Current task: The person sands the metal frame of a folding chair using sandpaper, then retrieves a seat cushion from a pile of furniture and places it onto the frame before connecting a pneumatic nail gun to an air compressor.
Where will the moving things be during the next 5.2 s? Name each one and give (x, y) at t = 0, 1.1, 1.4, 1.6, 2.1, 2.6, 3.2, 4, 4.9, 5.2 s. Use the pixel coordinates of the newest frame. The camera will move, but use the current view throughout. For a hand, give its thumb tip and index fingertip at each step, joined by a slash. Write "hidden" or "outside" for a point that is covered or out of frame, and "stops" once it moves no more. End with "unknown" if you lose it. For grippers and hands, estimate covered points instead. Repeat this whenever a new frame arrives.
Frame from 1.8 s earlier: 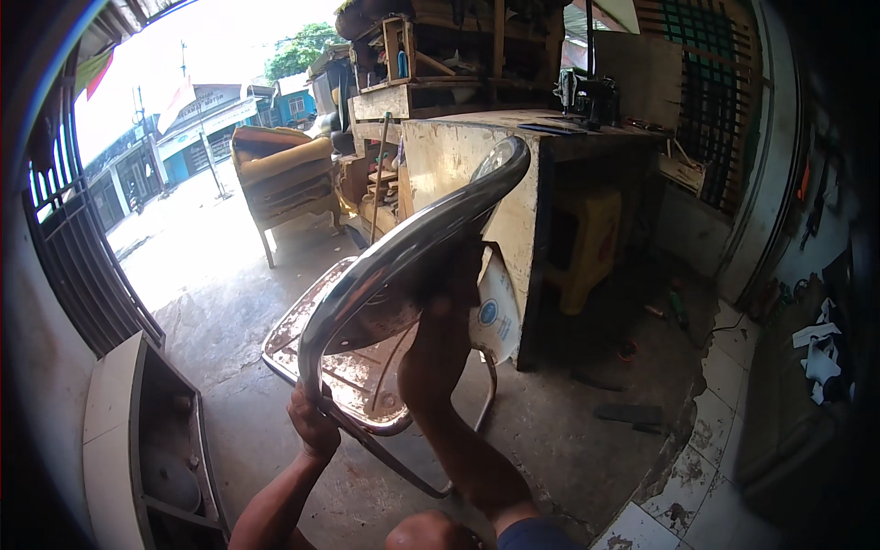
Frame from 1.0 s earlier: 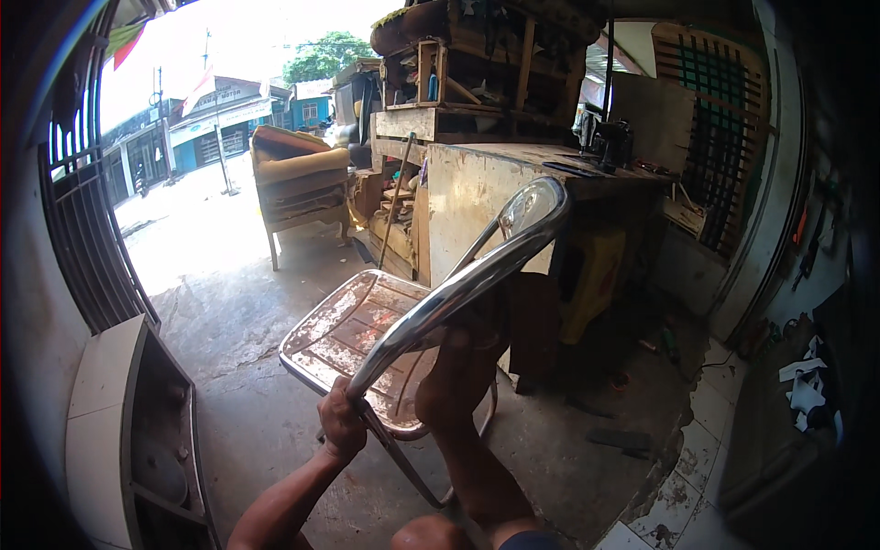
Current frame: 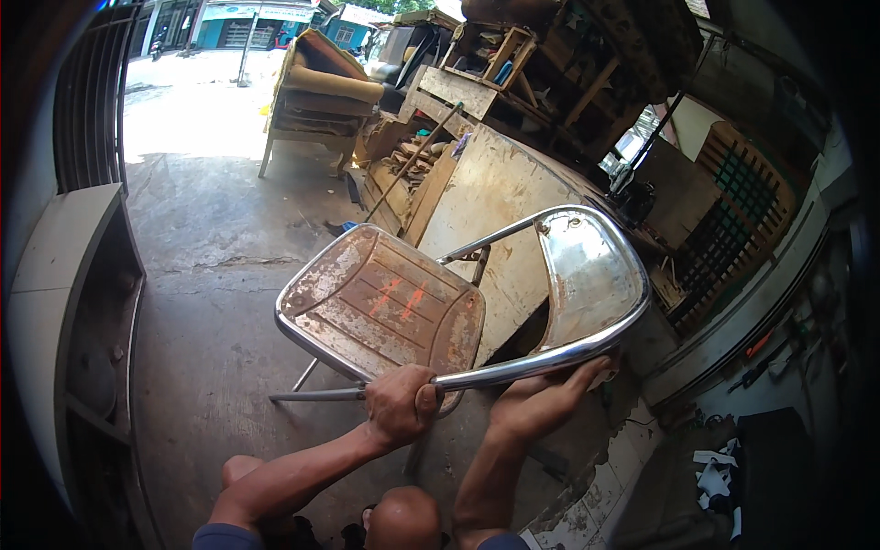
rusty metal folding chair: (410, 316) (434, 341) (439, 347) (445, 343) (439, 354) (413, 362) (398, 363) (383, 355) (416, 364) (417, 366)
sheet of sandpaper: (594, 374) (461, 411) (468, 406) (464, 394) (490, 397) (443, 422) (443, 413) (440, 402) (446, 395) (443, 402)
left hand: (435, 385)/(430, 386) (428, 394)/(425, 385) (416, 389)/(415, 384) (417, 390)/(420, 380) (415, 380)/(413, 376) (363, 374)/(372, 381) (383, 377)/(384, 385) (383, 377)/(385, 386) (353, 374)/(366, 376) (347, 369)/(358, 373)
right hand: (604, 366)/(595, 339) (460, 414)/(449, 396) (443, 416)/(432, 400) (433, 427)/(426, 407) (486, 403)/(484, 387) (405, 445)/(394, 420) (411, 432)/(397, 404) (416, 433)/(399, 405) (419, 433)/(391, 419) (422, 444)/(400, 427)

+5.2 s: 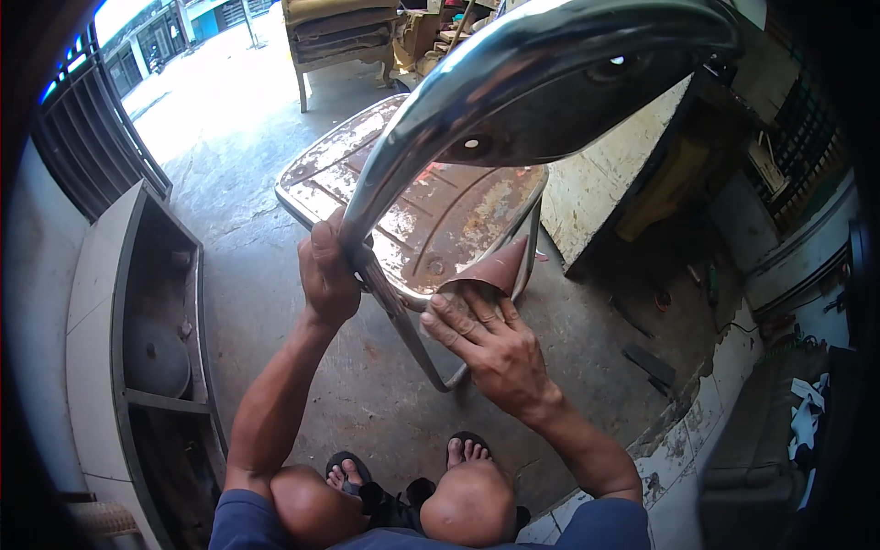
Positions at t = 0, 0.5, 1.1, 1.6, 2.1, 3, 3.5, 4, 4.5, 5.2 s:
rusty metal folding chair: (433, 217) (431, 213) (435, 195) (428, 198) (432, 193) (429, 192) (436, 194) (445, 180) (431, 200) (353, 181)
sheet of sandpaper: (491, 275) (482, 252) (480, 240) (481, 242) (480, 231) (475, 228) (476, 234) (469, 222) (459, 201) (379, 180)
left hand: (317, 228)/(357, 242) (306, 241)/(349, 248) (302, 247)/(337, 252) (293, 248)/(333, 246) (307, 245)/(343, 254) (307, 245)/(339, 253) (303, 253)/(339, 252) (311, 252)/(334, 254) (310, 254)/(340, 251) (348, 242)/(372, 233)
right hand: (465, 339)/(432, 315) (434, 296)/(406, 272) (420, 298)/(392, 279) (402, 291)/(377, 275) (401, 283)/(371, 271) (415, 285)/(377, 272) (418, 285)/(385, 273) (373, 281)/(354, 274) (353, 255)/(330, 254) (377, 257)/(345, 246)

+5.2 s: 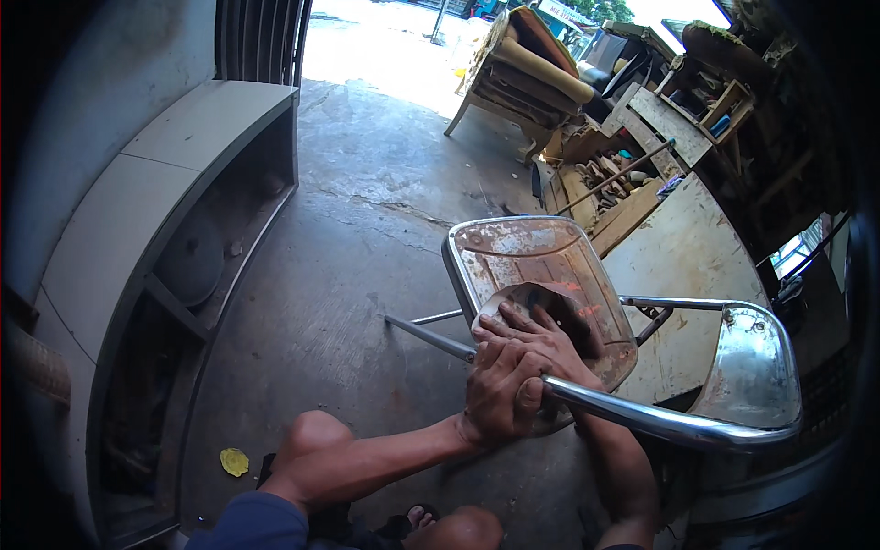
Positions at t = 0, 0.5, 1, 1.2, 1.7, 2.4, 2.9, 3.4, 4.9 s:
rusty metal folding chair: (564, 327) (557, 310) (553, 303) (545, 298) (550, 299) (578, 326) (599, 352) (583, 360) (587, 353)
sheet of sandpaper: (550, 309) (503, 243) (503, 232) (542, 223) (614, 274) (618, 395) (598, 422) (553, 434) (584, 394)
left hand: (540, 378)/(542, 368) (546, 381)/(547, 370) (551, 386)/(550, 374) (548, 388)/(548, 375) (544, 389)/(542, 379) (541, 375)/(534, 376) (535, 373)/(535, 369) (499, 349)/(513, 352) (496, 362)/(499, 352)
right hand: (506, 365)/(486, 337) (478, 289)/(447, 272) (480, 257)/(444, 240) (521, 231)/(500, 212) (583, 256)/(582, 245) (604, 409)/(612, 376) (615, 377)/(621, 364) (591, 410)/(618, 385) (608, 373)/(630, 350)

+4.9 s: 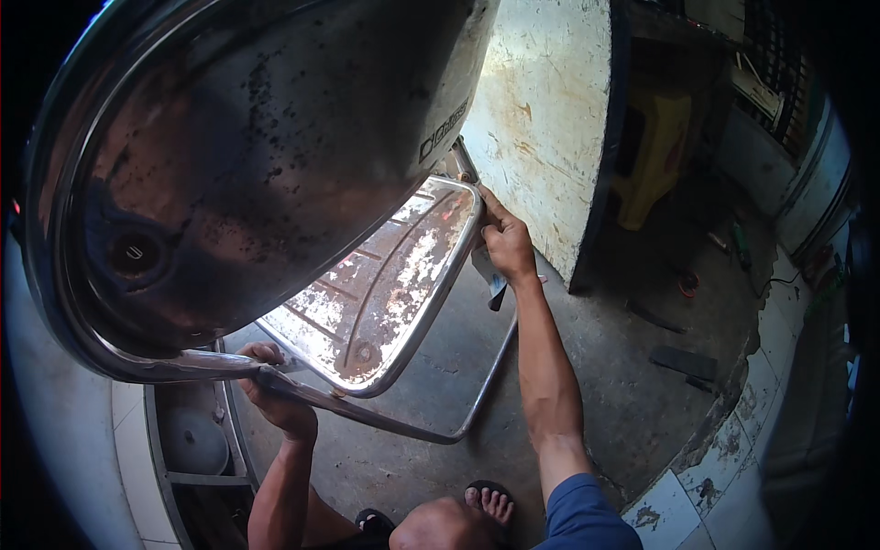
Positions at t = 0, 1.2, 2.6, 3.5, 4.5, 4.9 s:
rusty metal folding chair: (371, 268) (324, 312) (320, 311) (358, 312) (347, 314) (351, 315)
sheet of sandpaper: (490, 275) (368, 415) (385, 406) (456, 395) (466, 387) (465, 388)
left hand: (244, 374)/(263, 359) (245, 366)/(282, 346) (246, 356)/(272, 328) (222, 365)/(262, 350) (223, 372)/(264, 352) (226, 369)/(267, 356)
right hand: (493, 233)/(486, 192) (372, 434)/(360, 402) (334, 430)/(327, 400) (463, 440)/(444, 427) (479, 444)/(452, 429) (478, 450)/(451, 428)

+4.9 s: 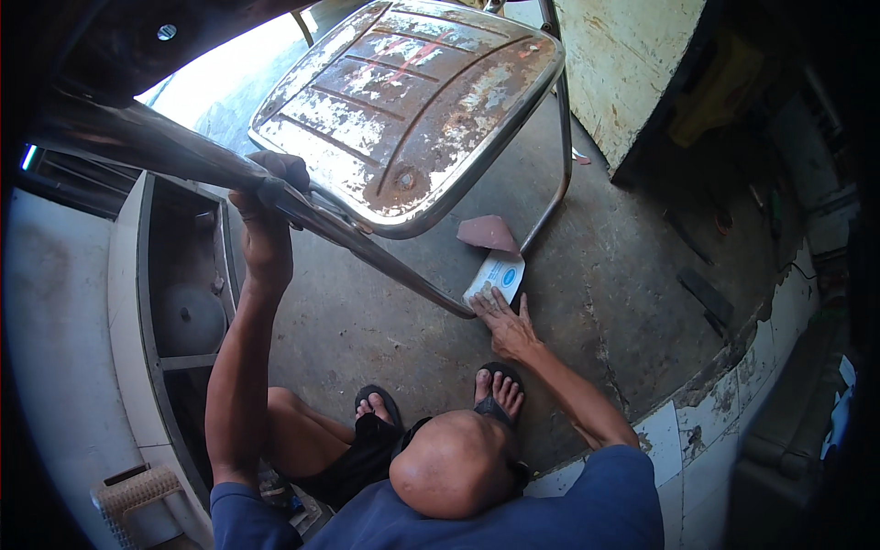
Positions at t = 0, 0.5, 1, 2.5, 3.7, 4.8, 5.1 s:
rusty metal folding chair: (408, 126) (400, 125) (406, 128) (400, 124) (394, 123) stops
left hand: (228, 192)/(285, 181) (223, 198)/(282, 181) (223, 205)/(283, 173) (223, 198)/(286, 177) (226, 200)/(288, 161) (233, 194)/(297, 168) (232, 200)/(299, 174)
right hand: (499, 330)/(474, 301) (502, 318)/(479, 294) (493, 307)/(479, 304) (497, 311)/(483, 293) (503, 308)/(488, 289) (498, 305)/(487, 304) (497, 294)/(488, 292)

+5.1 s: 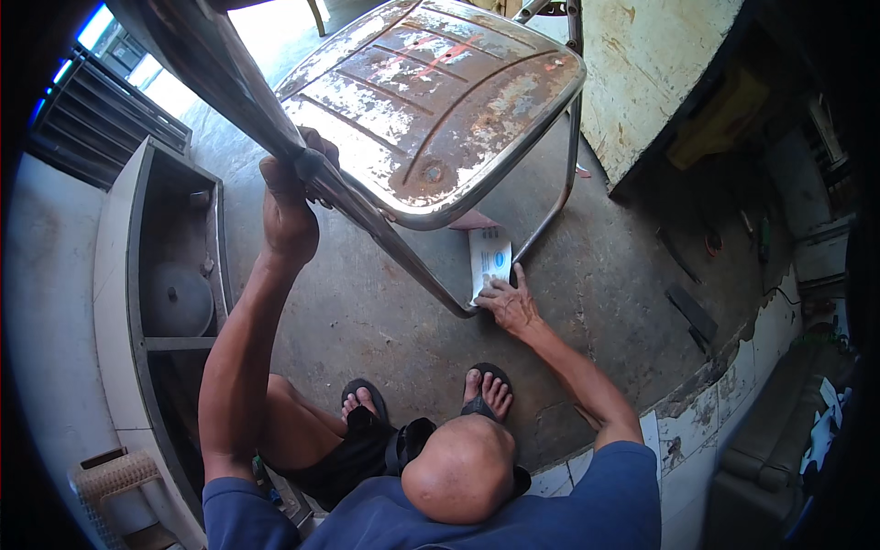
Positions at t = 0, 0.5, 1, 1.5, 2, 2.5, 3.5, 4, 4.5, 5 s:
sheet of sandpaper: (487, 247) (498, 243) (507, 243) (503, 245) (520, 250) (541, 232) (505, 241) (517, 241) (500, 255) (506, 249)
right hand: (494, 295)/(485, 292) (502, 297)/(489, 291) (495, 303)/(483, 298) (496, 305)/(482, 296) (495, 307)/(481, 297) (524, 286)/(516, 270) (489, 302)/(484, 302) (493, 305)/(485, 305) (494, 311)/(476, 301) (499, 307)/(481, 288)

